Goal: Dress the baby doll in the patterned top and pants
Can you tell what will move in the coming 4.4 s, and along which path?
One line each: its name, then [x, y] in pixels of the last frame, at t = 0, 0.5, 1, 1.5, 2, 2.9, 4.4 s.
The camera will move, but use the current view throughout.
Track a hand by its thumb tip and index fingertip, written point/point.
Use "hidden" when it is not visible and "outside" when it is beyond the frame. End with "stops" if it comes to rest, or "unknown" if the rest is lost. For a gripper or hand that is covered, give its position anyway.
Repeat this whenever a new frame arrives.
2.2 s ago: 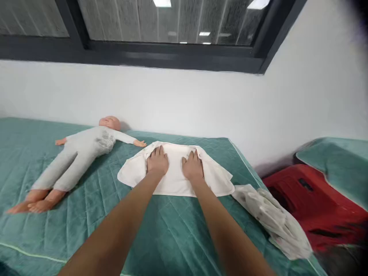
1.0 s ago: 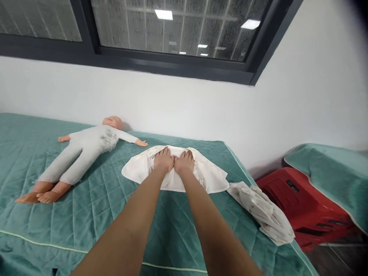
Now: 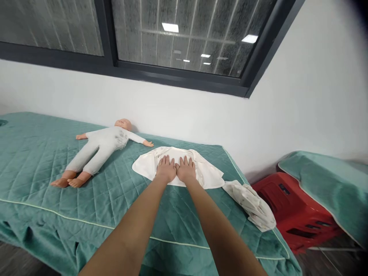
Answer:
left hand: [175, 165]/[173, 158] [176, 176]/[175, 167] [171, 195]/[172, 181] [142, 161]/[136, 159] [146, 159]/[146, 160] [155, 157]/[154, 157] [146, 166]/[143, 158]
right hand: [177, 163]/[181, 157] [178, 175]/[182, 167] [185, 205]/[186, 190] [175, 186]/[176, 175] [159, 148]/[163, 147] [160, 148]/[161, 151] [176, 153]/[180, 149]

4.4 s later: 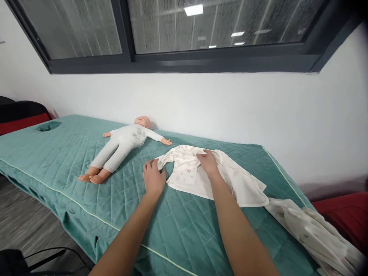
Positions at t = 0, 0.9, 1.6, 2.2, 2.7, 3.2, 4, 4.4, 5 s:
left hand: [161, 168]/[159, 159] [145, 151]/[148, 141] [147, 150]/[153, 147] [183, 178]/[185, 173] [188, 185]/[187, 186] [197, 190]/[191, 183] [192, 178]/[192, 180] [180, 168]/[179, 171] [171, 171]/[175, 166]
right hand: [197, 155]/[202, 149] [192, 165]/[194, 157] [195, 160]/[195, 156] [188, 153]/[191, 155] [187, 150]/[188, 147] [193, 148]/[193, 143] [196, 154]/[196, 146] [190, 151]/[192, 146] [186, 153]/[182, 150]

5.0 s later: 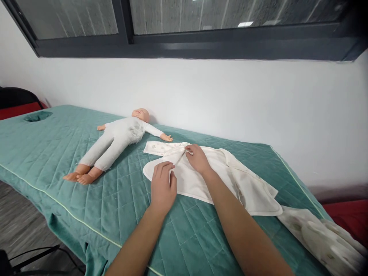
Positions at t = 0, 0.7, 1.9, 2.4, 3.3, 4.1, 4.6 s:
left hand: [172, 173]/[176, 167] [174, 176]/[178, 173] [191, 186]/[184, 196] [192, 185]/[190, 188] [200, 154]/[198, 142] [192, 151]/[192, 143] [195, 153]/[191, 145]
right hand: [189, 152]/[184, 148] [183, 169]/[185, 156] [230, 168]/[229, 163] [234, 161]/[228, 153] [213, 162]/[221, 154] [218, 157]/[226, 152] [215, 160]/[219, 155]

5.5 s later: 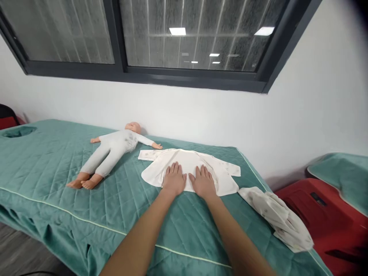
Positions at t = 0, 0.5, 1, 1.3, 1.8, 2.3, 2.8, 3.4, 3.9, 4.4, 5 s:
baby doll with white cloth body: [116, 144] [116, 144] [120, 143] [121, 141] [153, 140] [193, 160] [191, 163] [200, 166] [206, 170] [206, 170] [203, 167]
white patterned baby top: [189, 170] [189, 170] [189, 170] [189, 170] [189, 170] [189, 170] [188, 181] [181, 177] stops
left hand: [186, 173]/[180, 165] [137, 171]/[140, 161] [104, 138]/[108, 142] [108, 134]/[115, 143] [137, 133]/[145, 139] [186, 157]/[183, 159] [169, 158]/[171, 156] [165, 154]/[165, 154] [159, 153]/[160, 152] [161, 151]/[161, 153] [164, 152]/[164, 153]
right hand: [190, 174]/[198, 167] [166, 180]/[167, 166] [133, 126]/[142, 125] [129, 125]/[139, 126] [154, 117]/[165, 117] [195, 140]/[199, 140] [172, 150]/[171, 146] [176, 153]/[177, 149] [177, 154]/[179, 151] [176, 155]/[178, 154] [190, 148]/[189, 143]

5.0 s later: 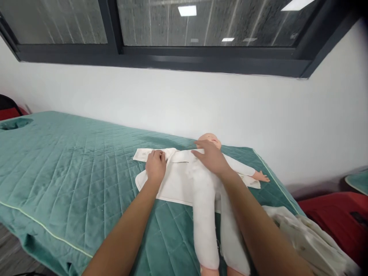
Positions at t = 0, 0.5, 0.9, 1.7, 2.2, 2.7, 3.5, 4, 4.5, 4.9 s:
baby doll with white cloth body: [212, 176] [212, 176] [209, 172] [190, 168] [185, 171] [184, 171] [187, 173] [190, 173] stops
white patterned baby top: [185, 180] [180, 181] [176, 181] [202, 184] [202, 187] [183, 177] [183, 171] [181, 175] [179, 175] [178, 174]
left hand: [164, 153]/[164, 154] [168, 158]/[166, 160] [176, 151]/[174, 157] [189, 145]/[189, 147] [170, 174]/[166, 162] [159, 188]/[163, 186] [187, 201]/[186, 209] [189, 151]/[186, 153] [191, 148]/[186, 148] [188, 141]/[186, 144]
right hand: [196, 150]/[194, 144] [234, 164]/[233, 163] [225, 162]/[230, 156] [207, 167]/[209, 156] [204, 169]/[206, 157] stops

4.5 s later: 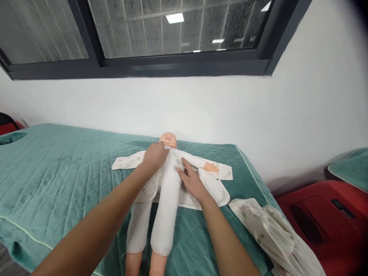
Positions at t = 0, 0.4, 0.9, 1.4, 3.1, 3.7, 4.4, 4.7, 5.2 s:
white patterned baby top: [163, 175] [162, 174] [169, 174] [181, 177] [174, 171] [161, 170] [162, 169] [160, 167] [156, 170]
left hand: [166, 148]/[164, 148] [165, 142]/[165, 144] [200, 157]/[198, 155] [198, 158]/[203, 156] [187, 158]/[191, 154] [179, 159]/[182, 148] [164, 145]/[170, 141] [156, 147]/[161, 144] [134, 186]/[139, 183]
right hand: [178, 168]/[181, 157] [178, 168]/[182, 157] [179, 168]/[177, 162] [183, 165]/[179, 158] [190, 153]/[192, 154] [165, 173]/[160, 162] [154, 184]/[150, 182] [159, 173]/[152, 171] [167, 184]/[170, 168]

